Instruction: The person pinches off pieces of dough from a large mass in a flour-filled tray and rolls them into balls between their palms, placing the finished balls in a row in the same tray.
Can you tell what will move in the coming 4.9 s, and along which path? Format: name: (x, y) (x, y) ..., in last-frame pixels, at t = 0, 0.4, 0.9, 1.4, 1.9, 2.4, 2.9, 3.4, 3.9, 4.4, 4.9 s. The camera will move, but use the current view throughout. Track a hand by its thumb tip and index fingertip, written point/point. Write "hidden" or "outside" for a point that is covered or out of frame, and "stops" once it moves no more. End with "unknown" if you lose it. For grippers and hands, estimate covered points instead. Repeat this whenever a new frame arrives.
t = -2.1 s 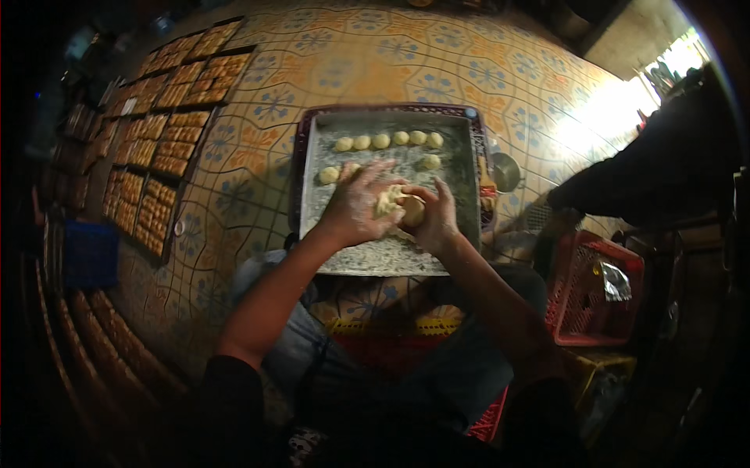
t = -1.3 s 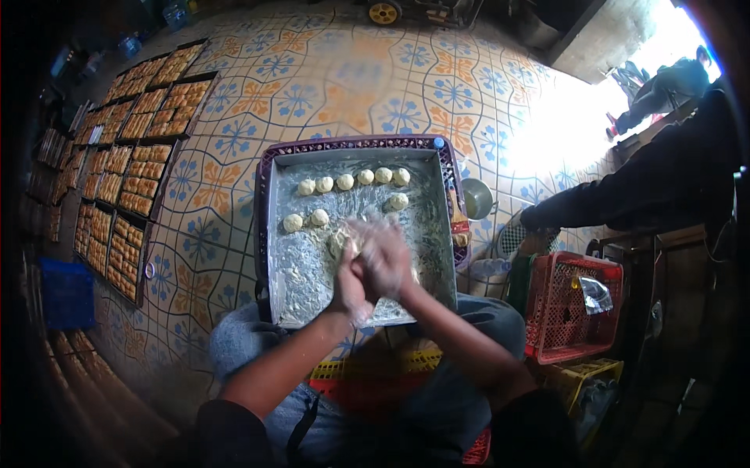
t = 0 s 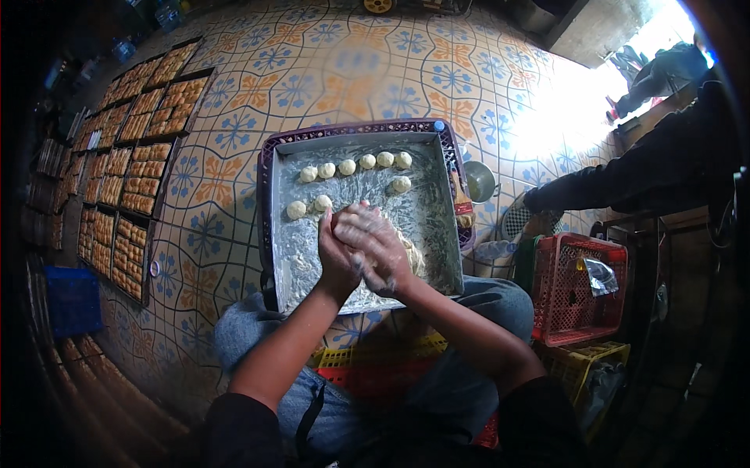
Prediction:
small dough ball: hidden hidden hidden hidden hidden (398, 237) (372, 249) (360, 242) (387, 243) (400, 240) (423, 232)
left hand: (333, 213)/(364, 207) (394, 222)/(388, 184) (390, 209)/(364, 179) (396, 230)/(402, 197) (414, 242)/(396, 187) (395, 252)/(384, 196) (354, 225)/(362, 177) (334, 209)/(356, 178) (354, 243)/(374, 195) (386, 260)/(385, 203) (432, 285)/(411, 223)
right hand: (353, 256)/(342, 228) (400, 209)/(362, 193) (391, 215)/(359, 201) (399, 222)/(367, 207) (432, 197)/(381, 180) (426, 209)/(393, 175) (385, 242)/(368, 199) (375, 257)/(362, 210) (387, 222)/(387, 185) (418, 212)/(391, 187) (433, 196)/(388, 184)

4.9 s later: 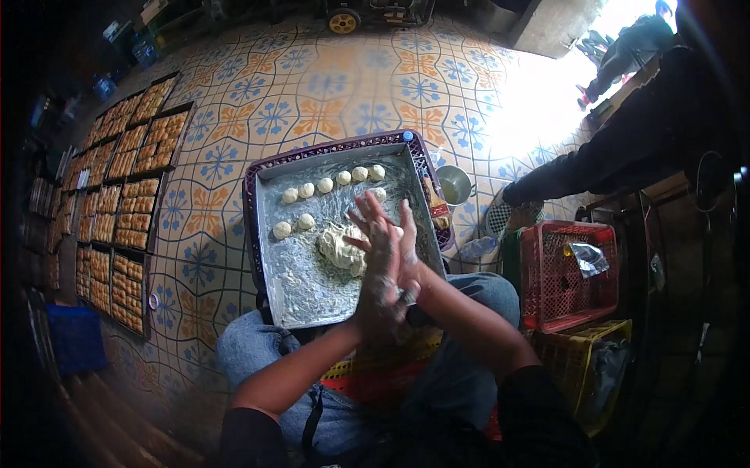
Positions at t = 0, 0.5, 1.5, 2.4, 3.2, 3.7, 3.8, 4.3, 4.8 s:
small dough ball: (397, 233) (393, 231) hidden (345, 237) (360, 257) (344, 243) (347, 242) (364, 241) hidden
left hand: (409, 279)/(384, 225) (409, 279)/(375, 219) (415, 293)/(401, 234) (365, 236)/(355, 218) (387, 257)/(375, 238) (367, 240)/(360, 221) (386, 254)/(379, 234) (372, 244)/(364, 232) (381, 262)/(378, 247)
right hand: (404, 200)/(364, 194) (410, 208)/(357, 202) (397, 203)/(345, 202) (392, 197)/(346, 215) (390, 205)/(340, 214) (382, 217)/(330, 230) (394, 211)/(339, 218) (374, 223)/(329, 228) (394, 215)/(336, 213)

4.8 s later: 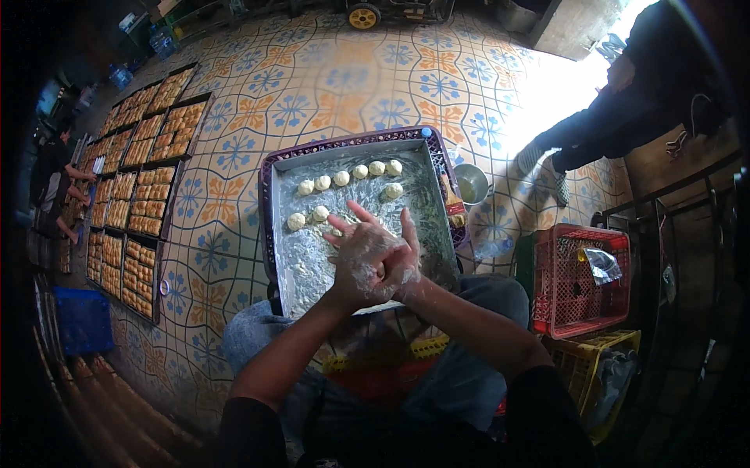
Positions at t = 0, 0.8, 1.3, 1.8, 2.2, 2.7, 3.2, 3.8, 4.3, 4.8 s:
small dough ball: hidden hidden hidden hidden (390, 233) (386, 235) (380, 243) (372, 241) (365, 239) (373, 232)
left hand: (392, 258)/(390, 242) (388, 281)/(390, 254) (396, 270)/(397, 246) (394, 254)/(386, 227) (407, 254)/(401, 219) (388, 252)/(388, 224) (401, 262)/(390, 211) (398, 227)/(377, 197) (353, 226)/(369, 210) (361, 234)/(359, 196)
right hand: (408, 211)/(349, 207) (385, 243)/(335, 230) (379, 241)/(333, 238) (392, 216)/(347, 212) (431, 190)/(378, 177) (433, 186)/(384, 170) (419, 194)/(358, 189) (402, 207)/(365, 204) (375, 216)/(360, 191) (389, 214)/(355, 202)

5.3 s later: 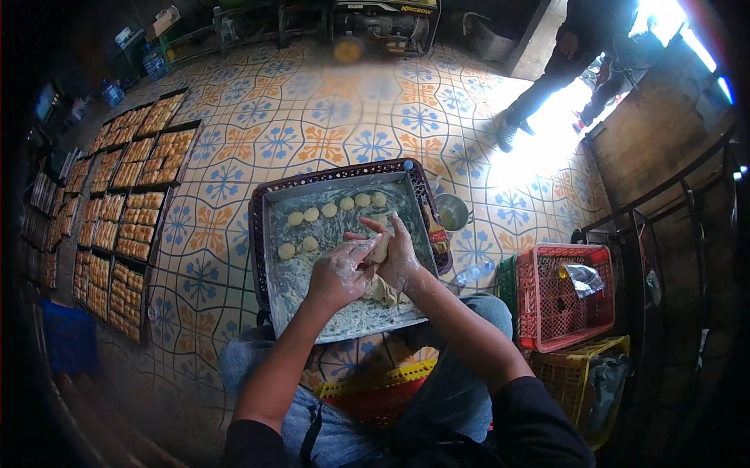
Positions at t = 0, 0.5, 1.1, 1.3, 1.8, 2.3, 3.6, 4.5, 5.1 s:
small dough ball: (380, 247) (348, 246) (357, 251) (357, 248) (334, 245) (333, 258) (343, 240) hidden hidden
small dough scrap: hidden hidden hidden hidden hidden (353, 252) (349, 300) hidden hidden
left hand: (373, 271)/(379, 239) (360, 260)/(357, 232) (365, 255)/(364, 237) (362, 252)/(362, 238) (330, 233)/(335, 219) (339, 256)/(341, 259) (345, 238)/(352, 231) (383, 263)/(376, 226) (382, 265)/(371, 225)
right hand: (396, 211)/(359, 217) (387, 208)/(354, 217) (386, 209)/(349, 224) (376, 214)/(346, 232) (348, 246)/(341, 239) (358, 265)/(351, 248) (360, 236)/(362, 206) (382, 232)/(350, 222) (380, 242)/(335, 241)

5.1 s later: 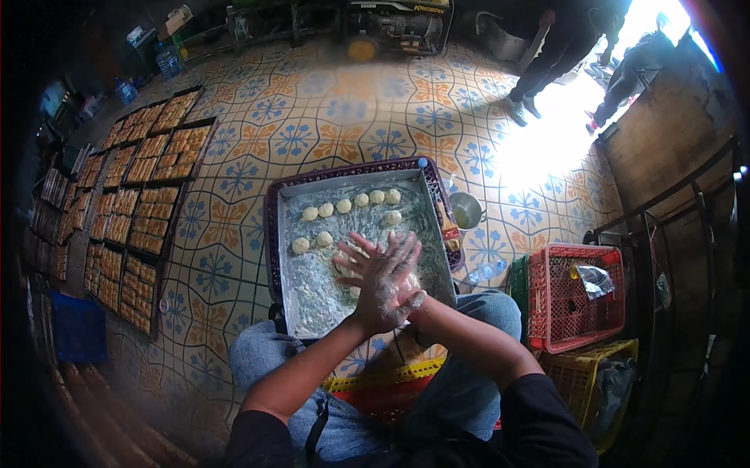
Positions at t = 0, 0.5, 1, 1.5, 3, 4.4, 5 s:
left hand: (393, 259)/(382, 220) (376, 249)/(367, 213) (342, 269)/(351, 233) (348, 243)/(372, 217) (341, 247)/(378, 239) (362, 246)/(402, 241) (352, 241)/(390, 235)
right hand: (391, 238)/(347, 236) (362, 255)/(335, 252) (340, 296)/(330, 237) (325, 313)/(305, 269) (337, 278)/(321, 250) (335, 287)/(323, 261) (338, 292)/(323, 259)

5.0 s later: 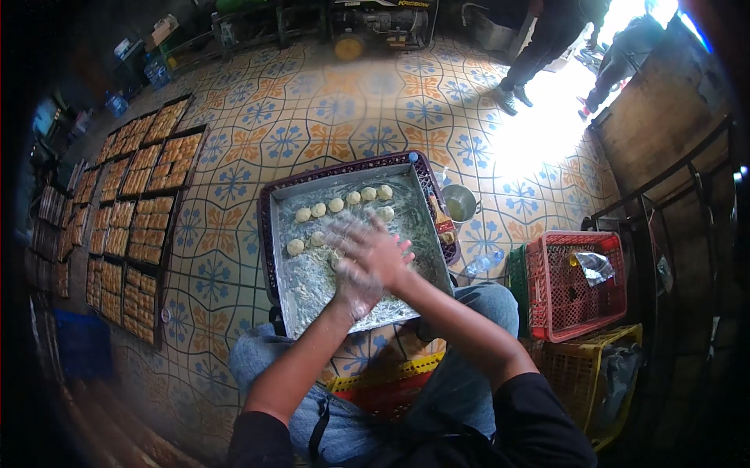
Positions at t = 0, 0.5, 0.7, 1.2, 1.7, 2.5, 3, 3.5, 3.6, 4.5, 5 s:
small dough ball: hidden (367, 260) (353, 252) (353, 255) hidden hidden hidden hidden hidden hidden hidden
left hand: (344, 239)/(383, 230) (353, 237)/(382, 234) (331, 234)/(370, 230) (337, 249)/(374, 241) (327, 231)/(342, 203) (343, 238)/(374, 227) (335, 242)/(365, 227) (349, 250)/(383, 225) (350, 246)/(390, 226) (323, 203)/(339, 200) (291, 208)/(307, 205)
right hand: (332, 290)/(316, 259) (351, 289)/(335, 238) (366, 263)/(356, 231) (348, 250)/(339, 229) (335, 249)/(344, 210) (333, 262)/(321, 238) (339, 280)/(320, 246) (341, 301)/(322, 275) (342, 276)/(327, 249) (391, 251)/(383, 264) (397, 211)/(393, 222)

